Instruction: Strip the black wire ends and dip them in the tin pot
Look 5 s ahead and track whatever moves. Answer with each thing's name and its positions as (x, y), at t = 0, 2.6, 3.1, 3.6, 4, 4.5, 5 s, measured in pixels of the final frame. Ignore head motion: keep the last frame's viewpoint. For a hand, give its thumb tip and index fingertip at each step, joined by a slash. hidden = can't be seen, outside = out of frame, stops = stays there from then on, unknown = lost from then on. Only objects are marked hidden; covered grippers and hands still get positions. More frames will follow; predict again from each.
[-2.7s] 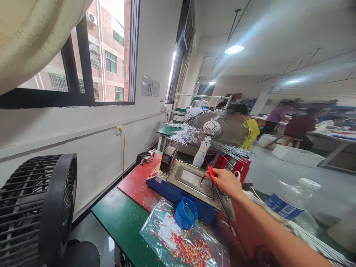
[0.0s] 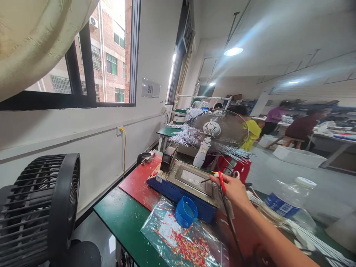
red-handled scissors: (221, 181) hidden outside outside outside outside outside
left hand: (145, 185)/(147, 185) outside unknown

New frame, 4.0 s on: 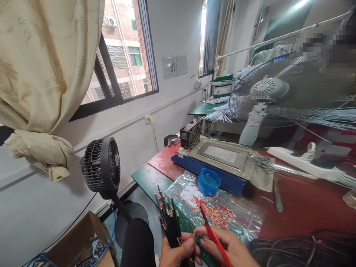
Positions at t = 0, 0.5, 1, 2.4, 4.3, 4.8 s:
red-handled scissors: (212, 235) (219, 234) (218, 238) (206, 247) (213, 246) (214, 247)
bundle of black wires: (171, 224) (177, 227) (175, 227) (163, 226) (165, 227) (166, 226)
single black wire: hidden hidden hidden (192, 264) (200, 266) (195, 264)
left hand: (194, 237)/(198, 249) (200, 246)/(201, 247) (199, 243)/(200, 250) (183, 233)/(183, 233) (185, 230)/(186, 235) (186, 231)/(185, 236)
right hand: (201, 240)/(194, 239) (201, 231)/(204, 246) (199, 233)/(202, 248) (206, 240)/(205, 243) (200, 251)/(203, 252) unknown

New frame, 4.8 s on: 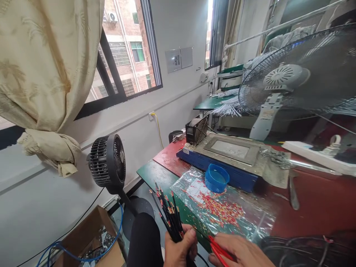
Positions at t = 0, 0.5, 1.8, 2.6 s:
red-handled scissors: (222, 243) (223, 244) (230, 237) (232, 235)
bundle of black wires: (172, 221) (177, 212) (184, 220) (184, 219)
single black wire: (202, 259) hidden (217, 265) (215, 261)
left hand: (193, 227)/(192, 232) (199, 221)/(196, 226) (210, 238)/(212, 241) (209, 238)/(209, 236)

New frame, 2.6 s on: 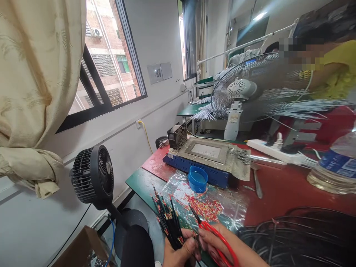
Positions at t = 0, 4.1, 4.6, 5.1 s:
red-handled scissors: (211, 233) (220, 144) stops
single black wire: (199, 262) (227, 172) (225, 171) (224, 170)
right hand: (197, 227)/(205, 253) (216, 143)/(219, 148) (217, 144)/(220, 150) (217, 144)/(220, 151)

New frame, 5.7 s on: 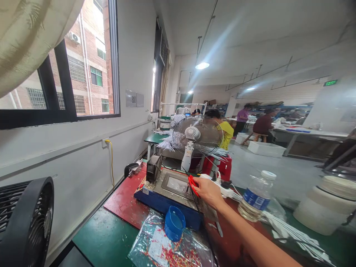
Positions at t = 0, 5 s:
red-handled scissors: (192, 183) outside
left hand: (132, 173)/(137, 171) outside
right hand: (191, 182)/(193, 189) outside

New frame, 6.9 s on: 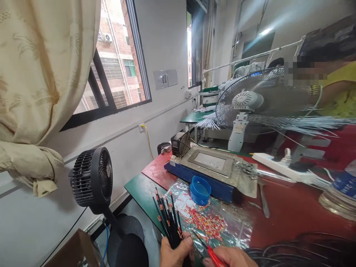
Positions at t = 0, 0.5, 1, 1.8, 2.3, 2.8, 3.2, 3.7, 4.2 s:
red-handled scissors: hidden (225, 252) (226, 256) (227, 262) (227, 260) (220, 259) stops
bundle of black wires: (171, 225) (181, 238) (182, 241) (183, 243) (180, 241) (177, 240) stops
left hand: (189, 237)/(187, 236) (207, 265)/(202, 257) outside/(204, 261) outside outside/(205, 264) (205, 263)/(201, 260) (201, 259)/(197, 257) (203, 264)/(200, 261) (201, 263)/(199, 260)

